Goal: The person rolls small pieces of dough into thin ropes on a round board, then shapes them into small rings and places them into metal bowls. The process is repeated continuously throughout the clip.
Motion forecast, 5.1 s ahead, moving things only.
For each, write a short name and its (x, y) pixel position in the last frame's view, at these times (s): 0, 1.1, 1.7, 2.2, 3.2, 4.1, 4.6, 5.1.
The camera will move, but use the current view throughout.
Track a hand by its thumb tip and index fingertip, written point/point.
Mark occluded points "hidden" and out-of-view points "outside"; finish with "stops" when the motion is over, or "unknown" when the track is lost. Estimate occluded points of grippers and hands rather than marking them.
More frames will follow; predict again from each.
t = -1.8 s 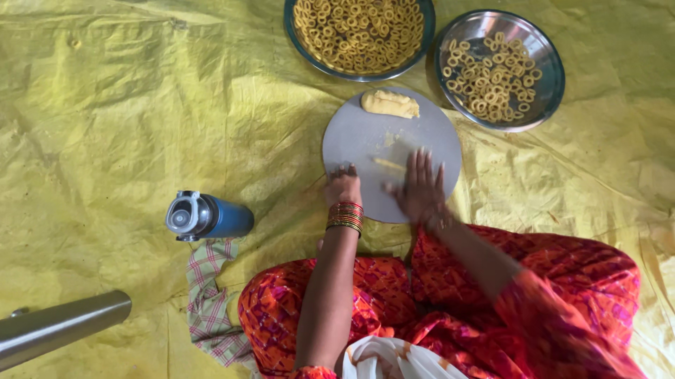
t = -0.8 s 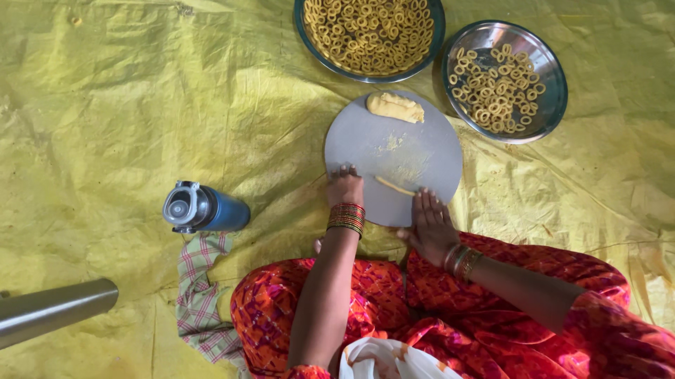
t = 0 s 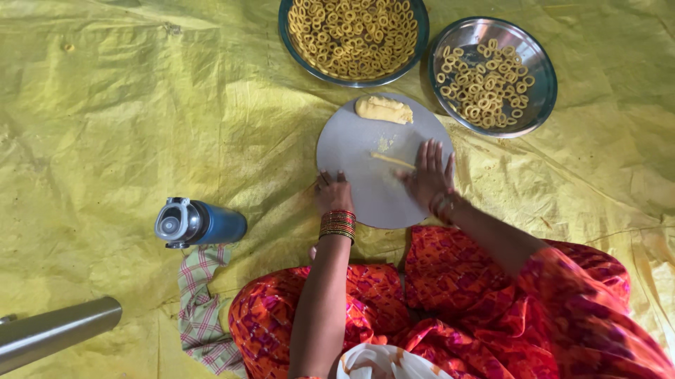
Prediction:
thin yellow dough rope: (401, 163) (400, 178) (402, 171) (397, 168) (388, 184) (395, 164) (393, 161) (397, 171)
left hand: (340, 185)/(337, 171) (346, 207)/(328, 171) (335, 186)/(332, 173) (335, 184)/(331, 172) (339, 203)/(327, 169) (342, 205)/(328, 167) (340, 198)/(325, 170) (332, 184)/(328, 174)
right hand: (395, 170)/(422, 140) (357, 191)/(373, 155) (355, 167)/(377, 134) (351, 170)/(367, 135) (361, 218)/(375, 177) (383, 164)/(415, 141) (385, 167)/(412, 138) (390, 186)/(419, 158)

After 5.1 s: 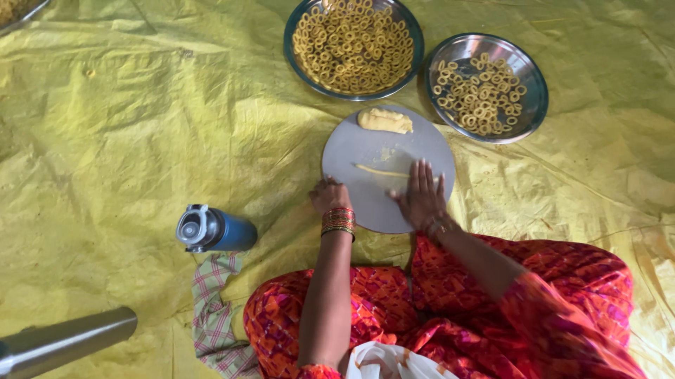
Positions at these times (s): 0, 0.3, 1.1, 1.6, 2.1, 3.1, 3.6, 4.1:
thin yellow dough rope: (397, 175) (400, 164) (399, 173) (399, 178) (399, 185) (396, 176) (391, 186) (391, 195)
left hand: (335, 192)/(331, 182) (335, 188)/(327, 178) (337, 192)/(330, 185) (340, 199)/(330, 185) (337, 193)/(333, 189) (333, 183)/(329, 176) (339, 191)/(330, 176) (348, 201)/(335, 186)
right hand: (391, 190)/(416, 163) (400, 185)/(425, 153) (406, 195)/(425, 161) (408, 205)/(424, 169) (412, 226)/(423, 189) (372, 185)/(395, 152) (365, 210)/(379, 171) (355, 228)/(369, 191)

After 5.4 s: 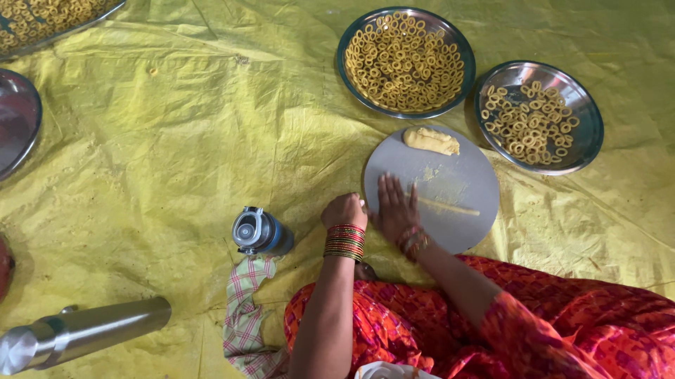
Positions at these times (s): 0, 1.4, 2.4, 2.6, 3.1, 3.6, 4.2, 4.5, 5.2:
thin yellow dough rope: (425, 202) (429, 199) (431, 180) (426, 194) (426, 192) (428, 191) (430, 195) stops
left hand: (360, 208)/(357, 204) (357, 206)/(355, 207) (350, 204)/(346, 199) (353, 203)/(349, 201) (349, 205)/(347, 205) (347, 208)/(347, 210) (348, 210)/(347, 214) stops
right hand: (367, 210)/(383, 177) (368, 215)/(377, 183) (374, 186)/(397, 157) (370, 226)/(391, 190) (373, 226)/(392, 188) (375, 201)/(399, 169) (379, 210)/(405, 177) (380, 215)/(404, 182) (372, 208)/(392, 175)

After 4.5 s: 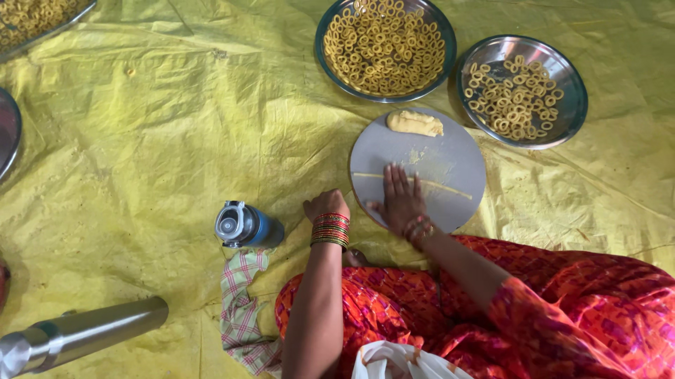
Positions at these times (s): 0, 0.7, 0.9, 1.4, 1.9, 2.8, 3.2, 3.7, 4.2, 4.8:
thin yellow dough rope: (416, 181) (416, 181) (417, 177) (419, 167) (422, 163) (419, 183) (420, 162) (417, 161) (418, 165) (420, 173)
right hand: (369, 203)/(391, 168) (360, 196)/(379, 162) (362, 195)/(382, 159) (369, 174)/(390, 141) (380, 172)/(402, 141) (393, 224)/(410, 187) (393, 181)/(413, 147) (390, 176)/(411, 145) (391, 182)/(414, 151) (387, 201)/(406, 165)

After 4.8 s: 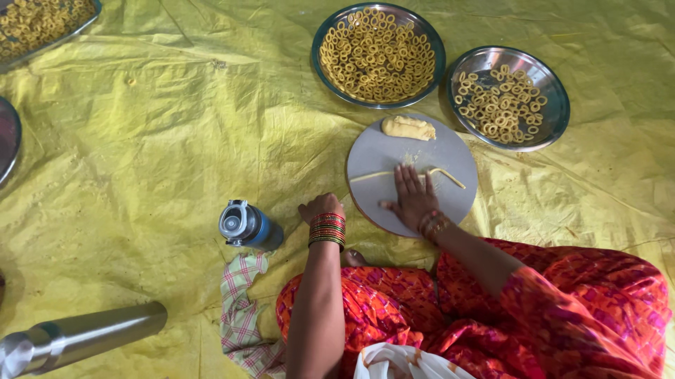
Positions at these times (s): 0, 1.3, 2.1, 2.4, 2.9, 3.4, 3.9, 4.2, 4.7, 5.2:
thin yellow dough rope: (411, 174) (409, 180) (411, 183) (402, 176) (397, 173) (400, 167) (398, 171) (400, 186) (401, 174) (397, 183)
left hand: (338, 204)/(331, 209) (338, 204)/(327, 207) (338, 201)/(333, 205) (337, 200)/(334, 204) (338, 202)/(332, 207) (337, 203)/(328, 207) (336, 205)/(326, 211) (335, 206)/(327, 211) (339, 205)/(331, 199) (332, 170)/(334, 157)
right hand: (381, 202)/(398, 167) (461, 186)/(462, 178) (364, 178)/(361, 174) (353, 165)/(350, 159) (384, 162)/(391, 141) (382, 176)/(407, 145) (385, 181)/(410, 152) (388, 214)/(410, 183) (399, 180)/(421, 155) (415, 179)/(418, 166)

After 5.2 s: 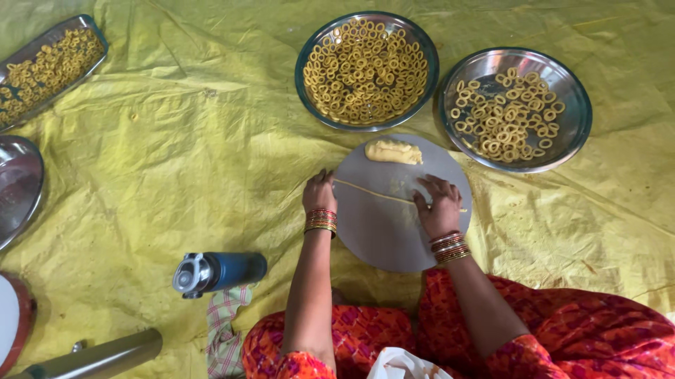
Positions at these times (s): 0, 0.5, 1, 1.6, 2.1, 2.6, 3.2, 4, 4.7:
thin yellow dough rope: (398, 199) (397, 200) (402, 200) (409, 204) (411, 206) (410, 209) (410, 207) (414, 211) (423, 209)
left hand: (330, 185)/(331, 171) (342, 199)/(339, 195) (352, 204)/(354, 199) (363, 200)/(359, 196) (367, 207)/(370, 201) (373, 214)/(370, 202) (373, 217)/(369, 204) (372, 212)/(371, 200) (371, 210)/(371, 199)
right hand: (416, 196)/(419, 180) (377, 221)/(376, 192) (379, 214)/(375, 201) (378, 212)/(376, 203) (377, 212)/(376, 202) (385, 205)/(382, 198) (380, 215)/(376, 208) (398, 201)/(390, 190) (389, 210)/(383, 208)

